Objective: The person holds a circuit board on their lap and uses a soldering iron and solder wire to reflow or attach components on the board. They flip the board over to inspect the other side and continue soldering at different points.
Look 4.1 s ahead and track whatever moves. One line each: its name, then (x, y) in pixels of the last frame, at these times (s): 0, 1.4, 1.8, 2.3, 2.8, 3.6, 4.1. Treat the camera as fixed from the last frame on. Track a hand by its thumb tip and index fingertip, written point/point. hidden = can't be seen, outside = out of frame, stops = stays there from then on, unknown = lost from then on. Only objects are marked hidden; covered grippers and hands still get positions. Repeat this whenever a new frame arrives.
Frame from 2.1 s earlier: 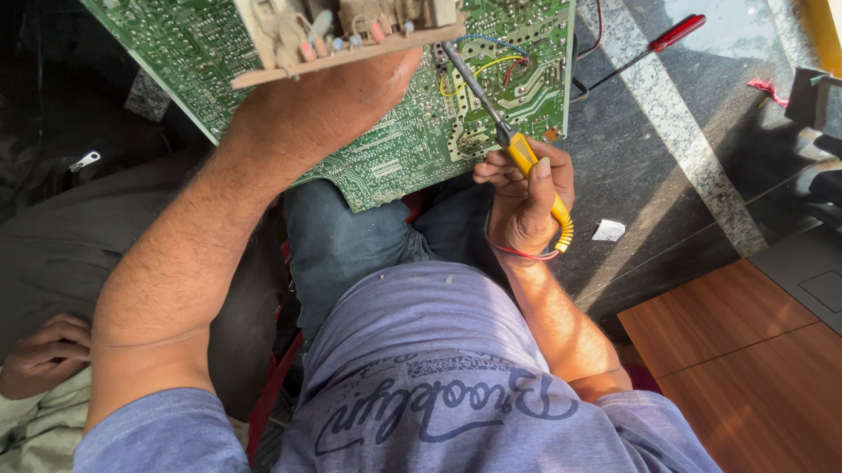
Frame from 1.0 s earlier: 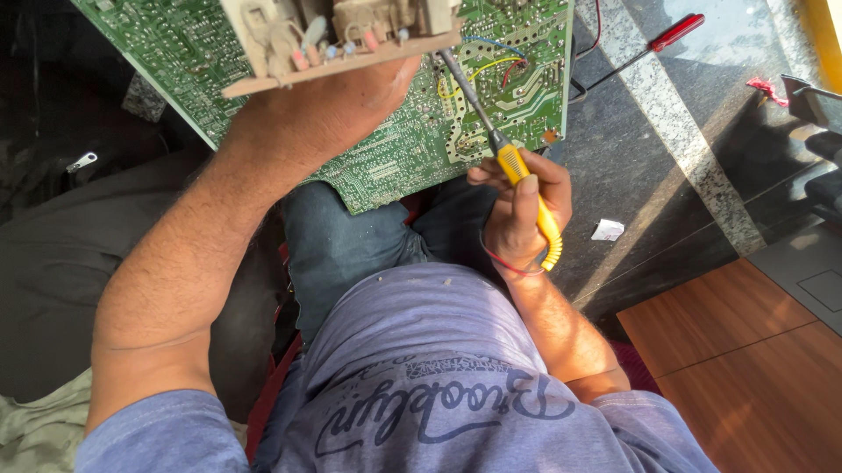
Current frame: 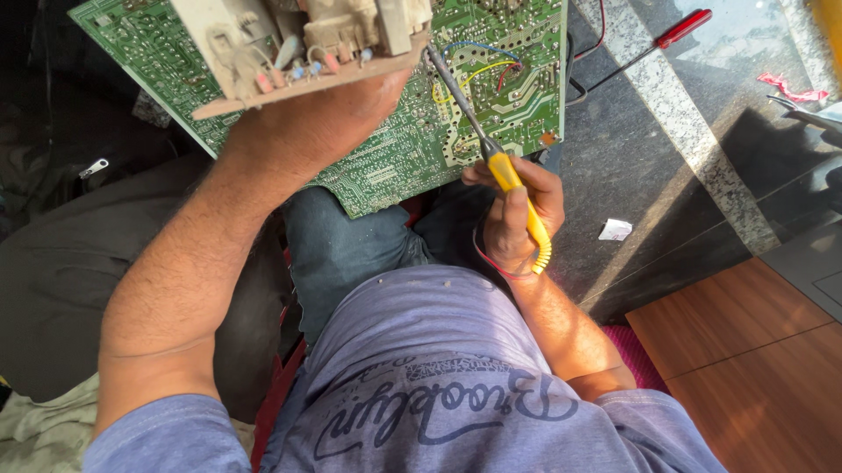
yellow soldering iron: (501, 167) (523, 164) (531, 168) (543, 156) stops
left hand: (380, 47)/(377, 15) (382, 144)/(362, 86) (381, 143)/(361, 85) (380, 144)/(364, 86) (379, 140)/(360, 80) (384, 141)/(361, 90) (381, 142)/(357, 92)
right hand: (520, 196)/(520, 163) (543, 188)/(540, 157) (551, 189)/(548, 157) (567, 178)/(562, 148) (562, 173)/(557, 146) (561, 171)/(556, 144) (566, 175)/(563, 147)

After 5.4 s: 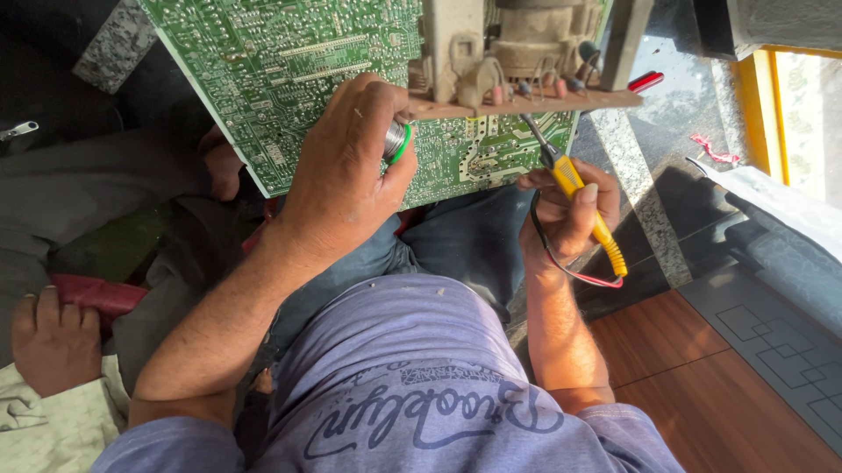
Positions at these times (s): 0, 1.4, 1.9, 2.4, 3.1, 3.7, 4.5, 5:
yellow soldering iron: (566, 173) hidden hidden hidden outside (721, 65) outside outside
large green circuit board: (362, 63) (362, 63) (362, 63) (362, 63) (396, 108) (374, 74) (352, 94) (429, 85)
green spool of solder wire: (396, 141) hidden hidden hidden (165, 108) hidden hidden (124, 93)
left hand: (410, 140)/(399, 112) (457, 87)/(456, 50) (462, 89)/(475, 71) (446, 101)/(425, 22) (210, 92)/(198, 84) (99, 105)/(100, 104) (135, 94)/(104, 74) (186, 93)/(158, 48)
right hand: (593, 194)/(579, 166) outside unknown

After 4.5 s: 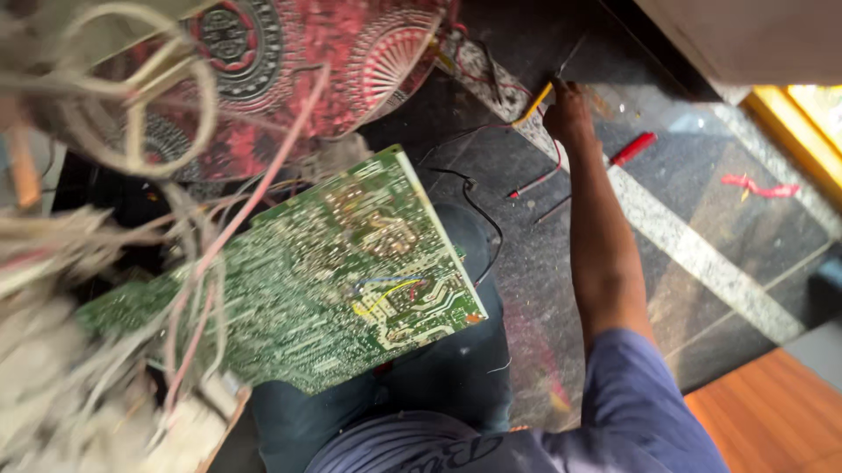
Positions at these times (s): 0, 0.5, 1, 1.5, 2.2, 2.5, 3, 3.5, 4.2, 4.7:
large green circuit board: (309, 276) (277, 371) outside outside outside outside outside outside outside outside
green spool of solder wire: hidden (106, 363) (65, 428) outside outside outside outside hidden hidden hidden
left hand: (133, 339)/(116, 328) (150, 346)/(128, 323) (120, 404)/(90, 385) outside/(64, 463) outside outside outside outside (100, 323)/(94, 348) (102, 258)/(87, 275)
right hand: (550, 99)/(552, 64) (445, 228)/(436, 205) (461, 300)/(471, 270) (475, 322)/(480, 300) (473, 324)/(479, 299) (473, 320)/(476, 296) (489, 341)/(473, 302) (579, 373)/(576, 369) (432, 245)/(418, 240) (397, 186)/(378, 177)

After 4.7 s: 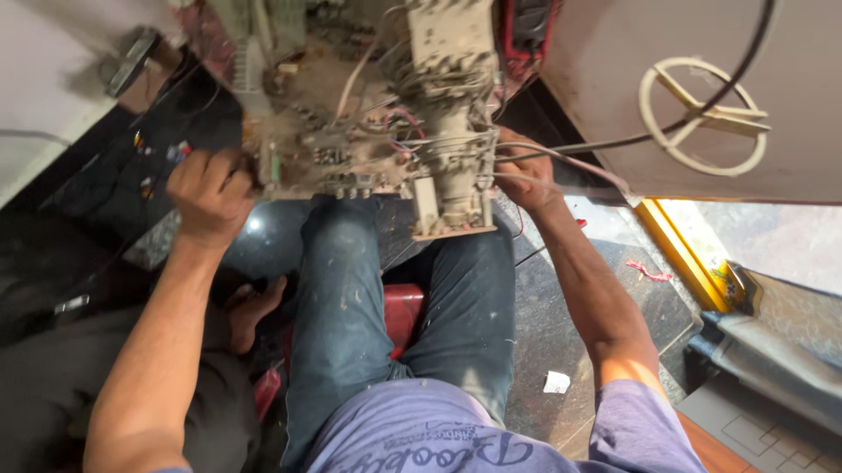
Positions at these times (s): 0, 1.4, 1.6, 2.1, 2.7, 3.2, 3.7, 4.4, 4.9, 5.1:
large green circuit board: (362, 118) (335, 129) stops
green spool of solder wire: hidden hidden (189, 222) (192, 285) (223, 290) (369, 268) (445, 281) (507, 259) (493, 258) (477, 252)
left hand: (246, 169)/(238, 176) (247, 167)/(248, 155) (205, 212)/(197, 202) (180, 249)/(171, 248) (212, 254)/(211, 255) (376, 254)/(372, 227) (424, 281)/(416, 251) (258, 240)/(272, 246) (167, 241)/(186, 241) outside
right hand: (489, 161)/(487, 148) (464, 328)/(448, 320) (494, 257)/(484, 234) (410, 307)/(396, 282) (366, 242)/(355, 220) (371, 303)/(376, 256) (439, 289)/(444, 264) (500, 252)/(499, 246) (481, 250)/(482, 245) (468, 247)/(469, 242)

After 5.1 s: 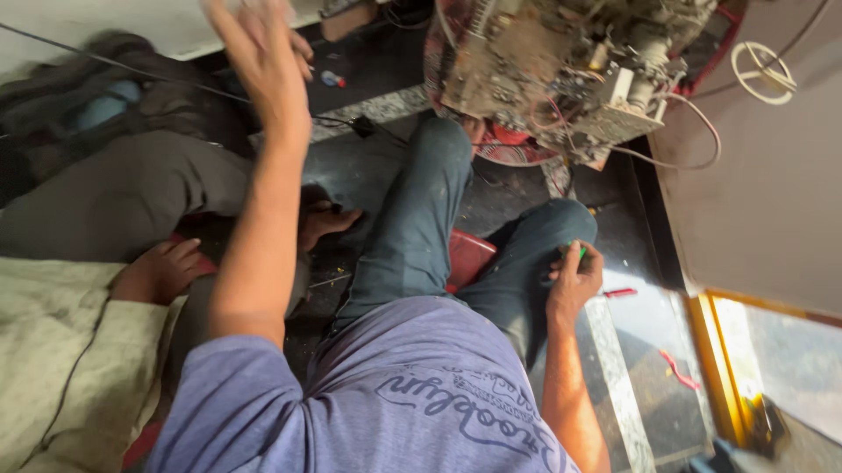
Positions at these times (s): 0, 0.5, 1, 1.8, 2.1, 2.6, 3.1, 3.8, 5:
green spool of solder wire: (580, 254) (588, 248) (585, 247) (578, 259) (576, 260) (565, 265) (556, 265) (557, 262) (632, 235)
left hand: (293, 16)/outside (430, 61)/(427, 54) (428, 149)/(426, 149) (472, 173)/(470, 176) (446, 127)/(447, 132) (431, 38)/(434, 32) (427, 34)/(441, 17) (427, 29)/(444, 13) (407, 49)/(411, 39)
right hand: (576, 246)/(575, 244) (584, 240)/(581, 238) (578, 239)/(578, 238) (576, 250)/(573, 249) (572, 250)/(570, 249) (561, 255)/(561, 252) (554, 254)/(555, 251) (555, 252)/(555, 250) (653, 225)/(640, 224)

